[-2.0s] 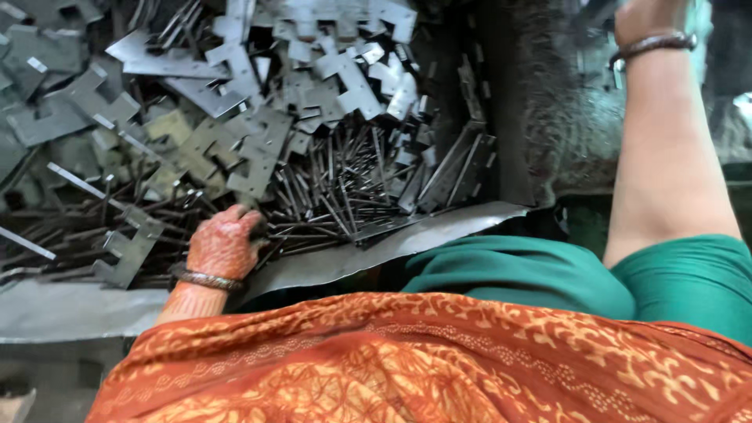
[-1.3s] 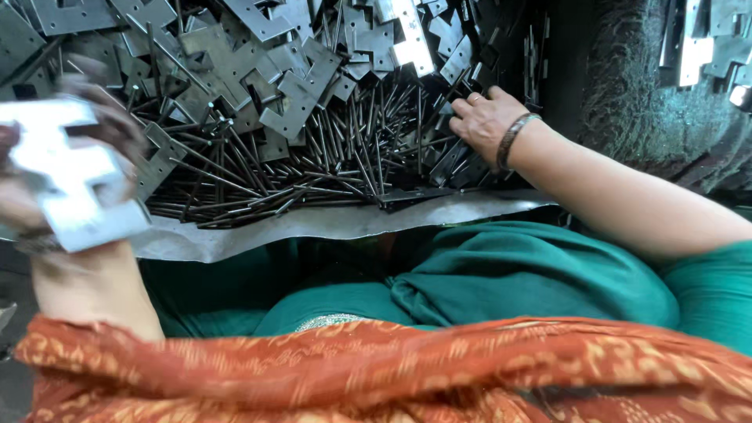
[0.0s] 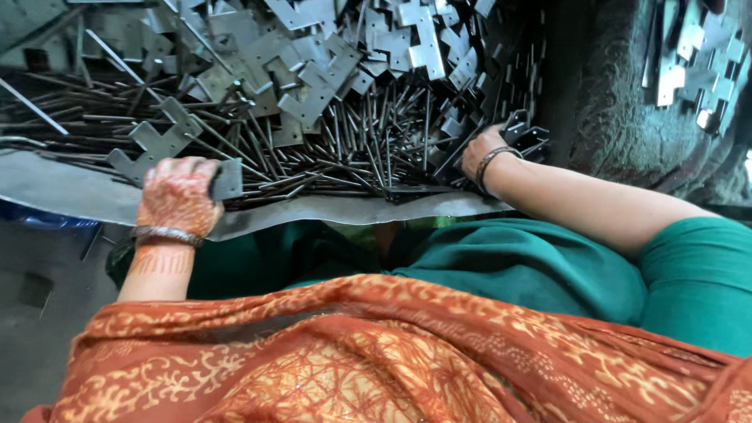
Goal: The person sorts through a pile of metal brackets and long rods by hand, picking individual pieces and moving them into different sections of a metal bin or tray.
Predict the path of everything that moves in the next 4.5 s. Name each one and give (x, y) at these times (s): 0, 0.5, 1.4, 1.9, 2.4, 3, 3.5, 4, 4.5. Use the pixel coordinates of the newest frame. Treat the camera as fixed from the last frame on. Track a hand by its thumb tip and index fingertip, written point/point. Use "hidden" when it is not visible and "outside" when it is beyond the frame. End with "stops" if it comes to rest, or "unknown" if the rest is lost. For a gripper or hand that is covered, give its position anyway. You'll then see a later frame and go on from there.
notched steel hinge plate: (223, 180) (235, 183) (253, 163) (267, 190) (303, 147) (528, 64) (393, 73) hidden hidden
bunch of dark hinge plates: (515, 136) (511, 112) hidden hidden hidden hidden hidden hidden hidden
notched steel hinge plate: hidden hidden hidden (434, 35) (304, 133) (520, 38) (391, 63) (375, 98) (440, 72)
notched steel hinge plate: hidden hidden hidden hidden hidden (188, 145) (348, 121) (373, 145) (350, 140)
left hand: (212, 203)/(214, 167) (222, 196)/(227, 164) (278, 153)/(276, 145) (280, 170)/(281, 162) (280, 115)/(330, 117) (221, 165)/(181, 115) (350, 117)/(352, 93) (311, 88)/(369, 78) (375, 113)/(374, 100)
right hand: (472, 166)/(477, 162) (523, 128)/(521, 99) (444, 72)/(453, 31) (451, 44)/(447, 22) (348, 192)/(305, 164) (573, 78)/(531, 43) (436, 103)/(425, 51) (415, 140)/(392, 106) (481, 82)/(462, 63)

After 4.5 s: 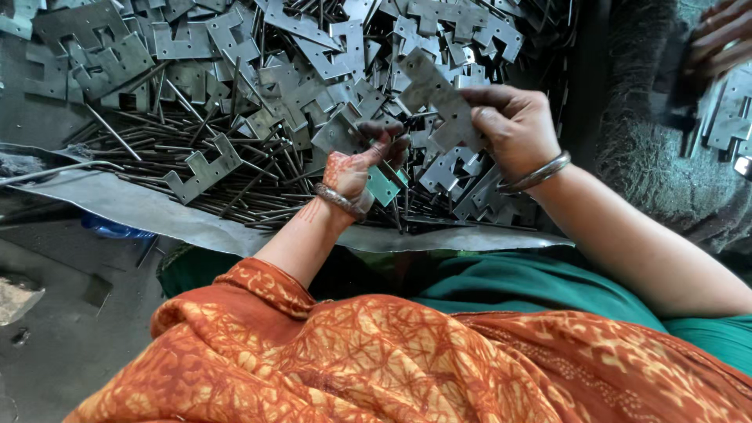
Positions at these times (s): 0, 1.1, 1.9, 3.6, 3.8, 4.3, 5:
notched steel hinge plate: (442, 101) (588, 38) hidden hidden hidden hidden hidden
notched steel hinge plate: (362, 159) (244, 172) (132, 128) hidden hidden hidden hidden
notched steel hinge plate: hidden hidden hidden (267, 84) (255, 89) (122, 113) (266, 136)
notched steel hinge plate: hidden hidden hidden hidden hidden (468, 113) (492, 101)
left hand: (385, 136)/(385, 125) (242, 189)/(234, 171) (191, 146)/(113, 73) (303, 133)/(280, 90) (289, 137)/(274, 109) (60, 90)/(35, 33) (242, 101)/(251, 99)
right hand: (478, 109)/(461, 93) (612, 83)/(626, 44) (453, 178)/(421, 163) (714, 95)/(709, 70) (627, 82)/(626, 58) (468, 137)/(472, 115) (497, 85)/(497, 57)

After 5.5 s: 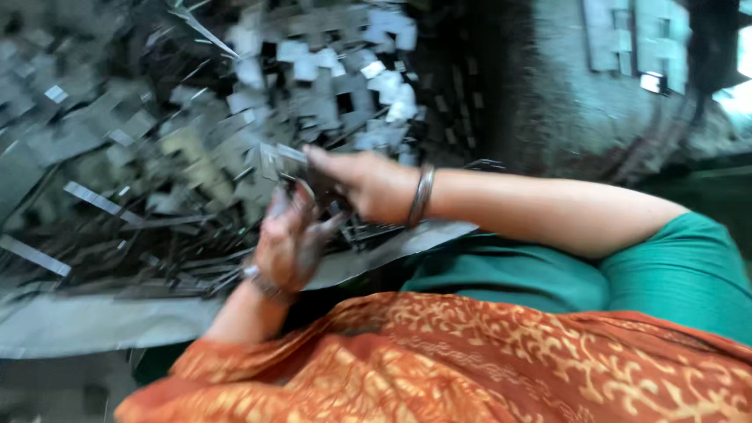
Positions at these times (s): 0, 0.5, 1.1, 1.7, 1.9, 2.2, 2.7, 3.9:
notched steel hinge plate: hidden (286, 182) (146, 164) (264, 209) (234, 185) (286, 186) (556, 10) hidden
notched steel hinge plate: hidden hidden hidden (369, 145) (393, 119) (335, 137) (556, 7) hidden
left hand: (333, 211)/(302, 166) (291, 230)/(291, 183) (174, 174)/(157, 156) (268, 210)/(272, 195) (257, 200)/(258, 178) (256, 182)/(267, 160) (260, 180)/(233, 115) (304, 219)/(294, 199)
right hand: (349, 196)/(312, 152) (583, 41)/(576, 26) (393, 176)/(365, 124) (391, 170)/(356, 166) (380, 124)/(367, 97) (354, 154)/(326, 102) (582, 18)/outside (394, 140)/(371, 141)

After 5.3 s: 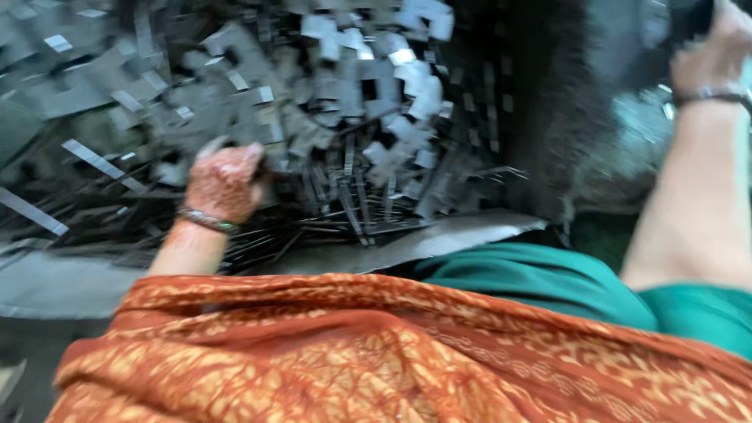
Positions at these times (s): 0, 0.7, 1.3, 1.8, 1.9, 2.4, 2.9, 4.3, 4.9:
notched steel hinge plate: (241, 153) (303, 169) (284, 172) (397, 110) (478, 61) (615, 58) hidden hidden hidden
notched steel hinge plate: hidden (400, 164) (416, 121) (403, 110) (481, 57) (627, 60) hidden hidden hidden
notched steel hinge plate: hidden hidden hidden hidden hidden (265, 186) (244, 167) (322, 191) (456, 111)
notched steel hinge plate: hidden hidden hidden hidden hidden hidden (406, 92) (319, 177) (472, 106)
left hand: (263, 173)/(260, 151) (279, 176)/(294, 162) (303, 152)/(310, 131) (344, 177)/(330, 138) (256, 180)/(248, 119) (264, 211)/(253, 145) (224, 180)/(218, 171) (316, 159)/(328, 145) (329, 182)/(324, 164)
right hand: (632, 35)/(636, 29) (412, 159)/(383, 146) (430, 124)/(420, 90) (437, 132)/(422, 97) (512, 81)/(511, 45) (517, 73)/(519, 59) (399, 145)/(375, 116) (340, 200)/(304, 145) (473, 110)/(471, 71)

